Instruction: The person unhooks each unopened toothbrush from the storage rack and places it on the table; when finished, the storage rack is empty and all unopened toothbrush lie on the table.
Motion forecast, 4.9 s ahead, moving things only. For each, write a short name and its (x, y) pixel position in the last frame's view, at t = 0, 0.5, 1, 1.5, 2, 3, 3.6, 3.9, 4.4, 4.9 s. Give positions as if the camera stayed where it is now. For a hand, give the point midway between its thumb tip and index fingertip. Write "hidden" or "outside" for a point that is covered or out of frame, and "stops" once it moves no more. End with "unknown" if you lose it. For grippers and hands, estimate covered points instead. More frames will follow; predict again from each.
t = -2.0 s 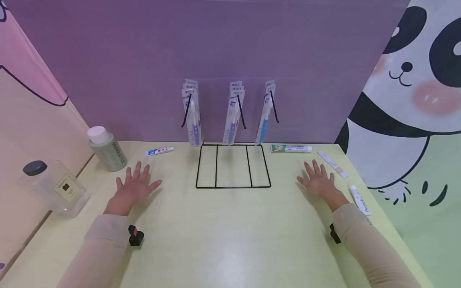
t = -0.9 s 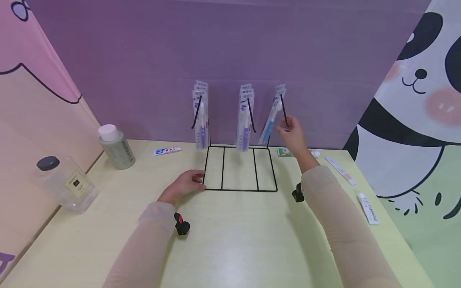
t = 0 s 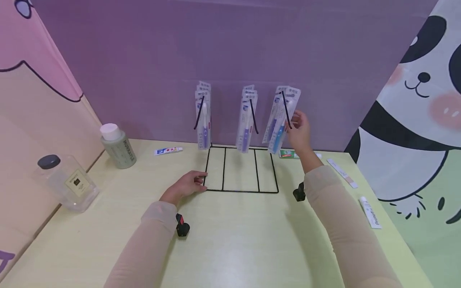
packaged blue toothbrush: (284, 122) (294, 176) (297, 193) stops
packaged purple toothbrush: (273, 117) (273, 117) (273, 117) (273, 117) (275, 114) (298, 133) (311, 192) (311, 194) (310, 182) (310, 182)
right hand: (280, 117) (288, 159) (287, 177) (285, 156) (273, 115) (294, 126) (303, 177) (303, 181) (283, 160) (249, 129)

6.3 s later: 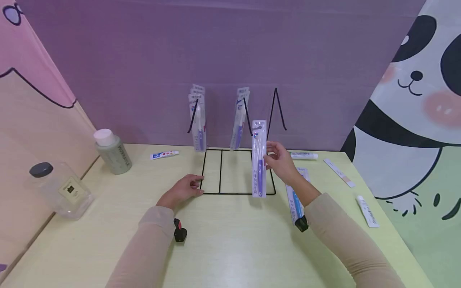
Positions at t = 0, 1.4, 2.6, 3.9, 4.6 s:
packaged purple toothbrush: (259, 158) (278, 243) stops
packaged purple toothbrush: (238, 122) (238, 122) (241, 123) (254, 234) (258, 242)
right hand: (257, 150) (257, 171) (238, 123) (249, 211) (253, 208)

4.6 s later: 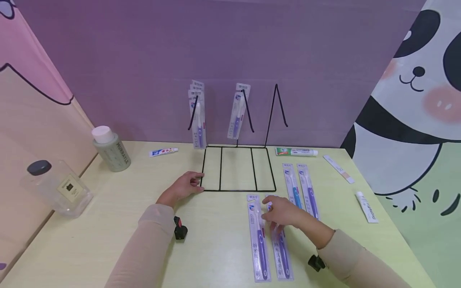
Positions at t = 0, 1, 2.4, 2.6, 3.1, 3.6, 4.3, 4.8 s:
packaged purple toothbrush: (238, 112) (242, 114) (237, 223) (236, 235) (238, 237) stops
left hand: (198, 181) (198, 181) (198, 180) (198, 180) (198, 180) (198, 180) (198, 180) (188, 151)
right hand: (253, 206) (238, 113) (232, 199) (232, 209) (233, 211) (244, 202) (262, 179) (261, 180)

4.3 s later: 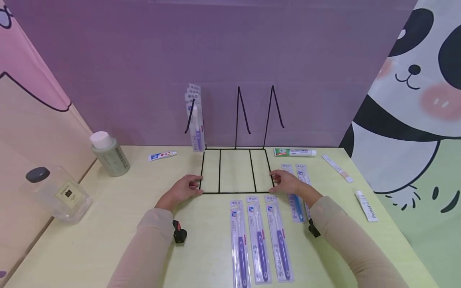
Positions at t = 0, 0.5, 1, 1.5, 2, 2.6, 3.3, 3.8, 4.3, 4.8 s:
packaged purple toothbrush: (195, 123) (195, 123) (196, 123) (200, 124) (210, 148) (207, 225) (210, 241) stops
left hand: (197, 183) (186, 154) (184, 127) (189, 126) (197, 147) (197, 209) (201, 224) (185, 154) (183, 122) (188, 121)

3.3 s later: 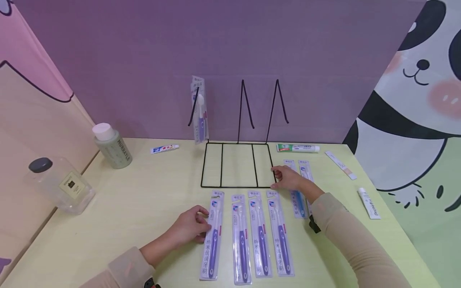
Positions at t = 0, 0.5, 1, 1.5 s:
left hand: (204, 218) (189, 147) (186, 116) (191, 114)

